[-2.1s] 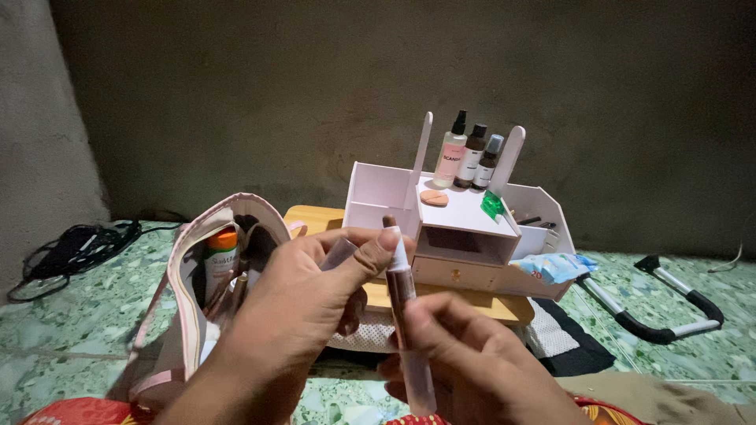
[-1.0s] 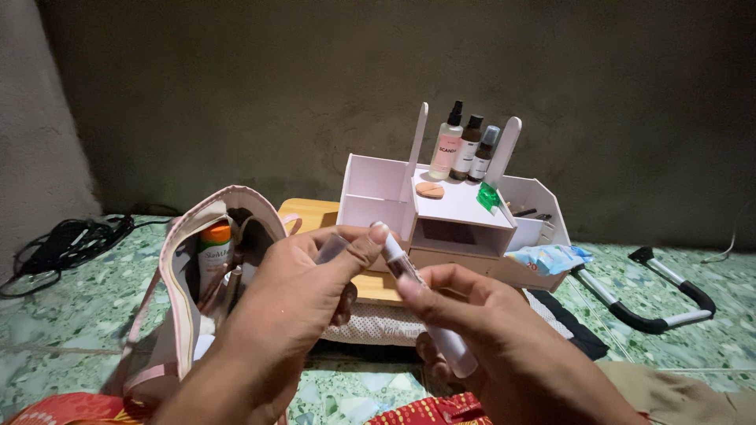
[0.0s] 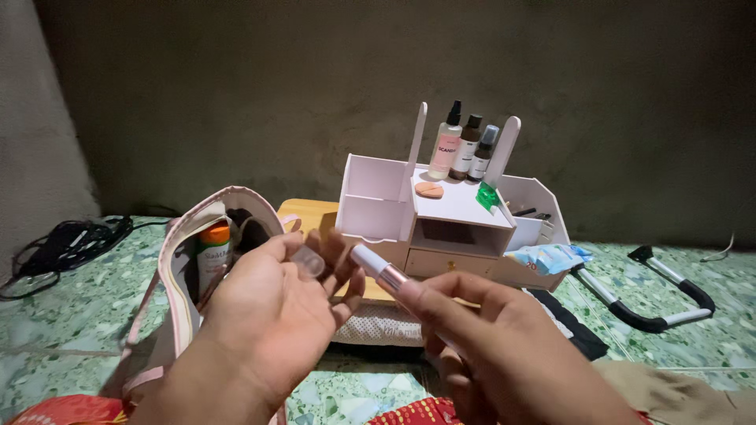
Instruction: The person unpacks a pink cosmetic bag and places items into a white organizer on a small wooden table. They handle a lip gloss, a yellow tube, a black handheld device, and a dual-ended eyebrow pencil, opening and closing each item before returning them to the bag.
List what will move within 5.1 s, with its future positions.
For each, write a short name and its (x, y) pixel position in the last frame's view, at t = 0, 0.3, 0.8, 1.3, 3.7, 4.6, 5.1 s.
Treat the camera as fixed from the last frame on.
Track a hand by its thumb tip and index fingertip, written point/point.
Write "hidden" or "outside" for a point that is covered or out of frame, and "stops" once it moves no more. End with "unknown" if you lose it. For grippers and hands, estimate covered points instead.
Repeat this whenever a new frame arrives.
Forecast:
clear pencil cap: (308, 261) (358, 252) (349, 253) (319, 253) hidden hidden hidden
left hand: (300, 231)/(333, 231) (341, 238)/(365, 240) (346, 183)/(405, 251) (267, 41)/(376, 116) (210, 268)/(206, 270) (215, 275)/(212, 271) (264, 260)/(244, 257)
right hand: (417, 293)/(421, 316) (401, 311)/(413, 313) (404, 308)/(401, 290) (421, 314)/(408, 294) unknown

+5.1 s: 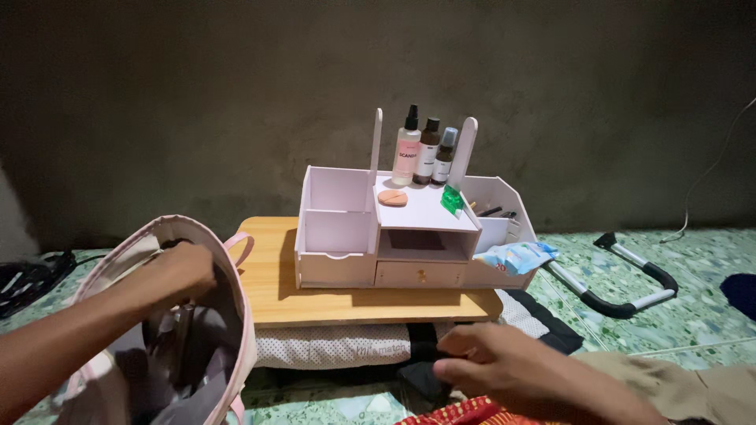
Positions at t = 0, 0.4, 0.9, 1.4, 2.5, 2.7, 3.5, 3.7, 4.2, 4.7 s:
reddish-pink lip gloss tube: hidden hidden hidden hidden (492, 200) (510, 178) (391, 199) (389, 200) (385, 201) (383, 203)
white lip gloss cap: hidden hidden hidden hidden (513, 184) (537, 168) (428, 172) (424, 168) (409, 155) (401, 160)
left hand: (217, 283)/(196, 281) (311, 230)/(302, 223) (414, 268)/(424, 209) (419, 281)/(426, 214) (423, 292)/(427, 216) (428, 285)/(427, 215) (399, 177)/(407, 195) (390, 181)/(417, 236) (341, 165)/(410, 231) (335, 179)/(397, 239)
right hand: (438, 367)/(444, 361) (491, 275)/(493, 268) (481, 231)/(474, 211) (469, 212)/(465, 210) (504, 190)/(497, 190) (529, 157)/(510, 176) (414, 120)/(425, 195) (401, 135)/(425, 192) (392, 125)/(392, 152) (400, 131)/(393, 146)

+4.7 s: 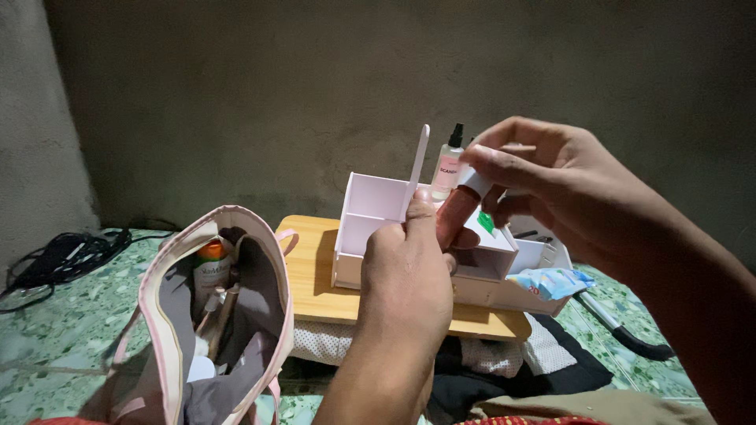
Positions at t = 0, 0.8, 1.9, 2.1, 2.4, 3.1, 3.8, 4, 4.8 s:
reddish-pink lip gloss tube: (455, 215) (451, 220) (446, 225) (450, 222) (454, 215) (455, 223) (452, 226) (455, 233) (455, 238)
white lip gloss cap: (475, 178) (476, 183) (493, 157) (497, 149) (517, 153) (517, 164) (495, 166) (490, 174) (495, 209)
left hand: (416, 190)/(462, 250) (413, 193)/(468, 250) (409, 203)/(464, 259) (412, 202)/(467, 256) (412, 206)/(471, 255) (417, 206)/(476, 256) (416, 206)/(468, 255) (419, 212)/(469, 262) (431, 205)/(449, 271)
right hand: (481, 153)/(467, 165) (486, 158)/(474, 168) (507, 155)/(488, 132) (518, 143)/(501, 121) (539, 145)/(510, 145) (527, 166)/(505, 163) (510, 155)/(502, 149) (508, 162)/(499, 154) (513, 156)/(502, 224)

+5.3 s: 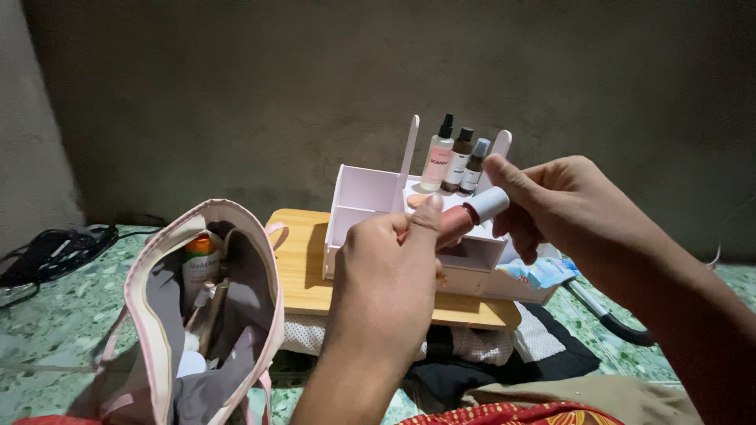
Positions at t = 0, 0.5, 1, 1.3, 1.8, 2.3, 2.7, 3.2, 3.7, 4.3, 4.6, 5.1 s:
reddish-pink lip gloss tube: (449, 226) (436, 214) (433, 213) (425, 214) (427, 214) (436, 226) (422, 252) (243, 280) hidden hidden hidden hidden
white lip gloss cap: (488, 204) (494, 203) (491, 206) (484, 209) (477, 207) (488, 227) (463, 234) (251, 246) (220, 299) hidden hidden hidden
left hand: (434, 195)/(439, 257) (468, 189)/(462, 208) (465, 201)/(451, 207) (447, 210)/(440, 207) (448, 203)/(452, 203) (454, 220)/(461, 216) (439, 258)/(432, 241) (249, 288)/(237, 279) (208, 310)/(204, 303) (230, 329)/(225, 330) (222, 332)/(224, 334) (242, 313)/(240, 285)
right hand: (494, 165)/(487, 219) (508, 162)/(493, 226) (508, 176)/(496, 237) (497, 195)/(475, 230) (491, 182)/(465, 234) (496, 181)/(489, 257) (454, 185)/(434, 243) (437, 234)/(432, 278) (449, 286)/(458, 341) (440, 344)/(464, 380) (502, 304)/(512, 320) (483, 217)/(488, 220)

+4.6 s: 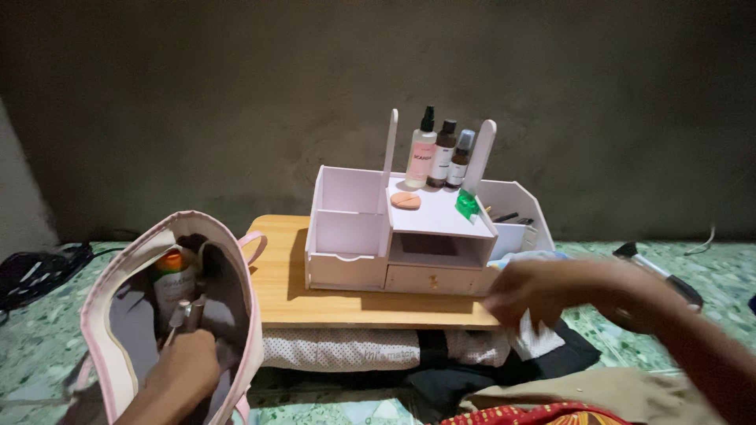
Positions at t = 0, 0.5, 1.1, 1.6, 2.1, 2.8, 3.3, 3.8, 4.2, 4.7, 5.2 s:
yellow squeeze tube: hidden hidden hidden (527, 150) (412, 188) (358, 204) (383, 204) (374, 199) (355, 200) (358, 207) (363, 211)
gold tube cap: hidden hidden hidden (554, 148) (449, 166) (378, 144) (405, 159) (394, 159) (399, 154) (397, 169) (403, 176)
left hand: (203, 352)/(206, 354) (217, 334)/(214, 303) (234, 332)/(233, 310) (229, 337)/(225, 313) (388, 208)/(348, 174) (341, 170)/(345, 183) (361, 180)/(369, 201) (352, 192)/(367, 219) (331, 172)/(362, 212) (334, 176)/(361, 223) (337, 177)/(369, 228)
right hand: (492, 306)/(503, 321) (472, 212)/(478, 214) (470, 210)/(474, 208) (553, 144)/(556, 148) (450, 143)/(447, 171) (443, 74)/(423, 181) (394, 126)/(411, 184) (393, 116)/(405, 182) (418, 119)/(398, 164) (401, 137)/(393, 169) (397, 149)/(395, 167)

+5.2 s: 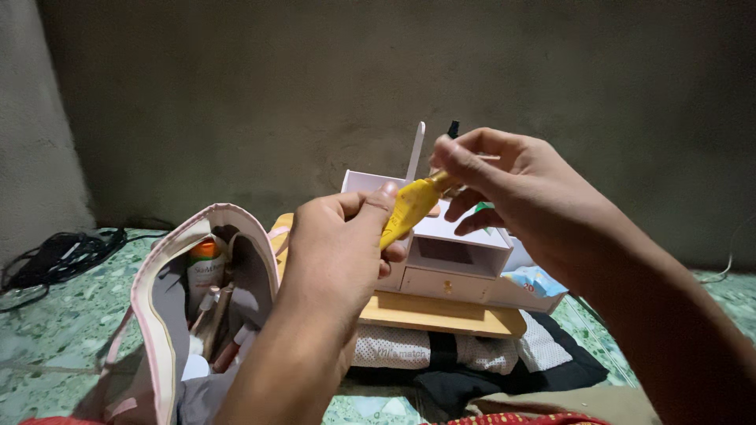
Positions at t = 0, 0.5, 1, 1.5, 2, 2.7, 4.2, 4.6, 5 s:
yellow squeeze tube: (409, 208) (410, 214) (397, 208) (398, 201) (393, 207) (394, 213) (387, 209) (407, 219) (416, 226)
gold tube cap: (445, 179) (448, 184) (462, 176) (441, 202) (441, 204) (440, 209) (440, 218) (435, 229) hidden
left hand: (392, 175)/(414, 223) (393, 186)/(412, 237) (379, 175)/(407, 219) (394, 175)/(403, 205) (392, 184)/(398, 208) (393, 190)/(399, 209) (379, 191)/(388, 200) (403, 199)/(408, 208) (426, 216)/(429, 213)
right hand: (445, 154)/(437, 171) (448, 165)/(439, 177) (476, 169)/(457, 160) (455, 185)/(426, 172) (457, 187)/(429, 171) (452, 193)/(427, 176) (447, 201)/(431, 183) (445, 206)/(421, 199) (445, 205)/(424, 197)

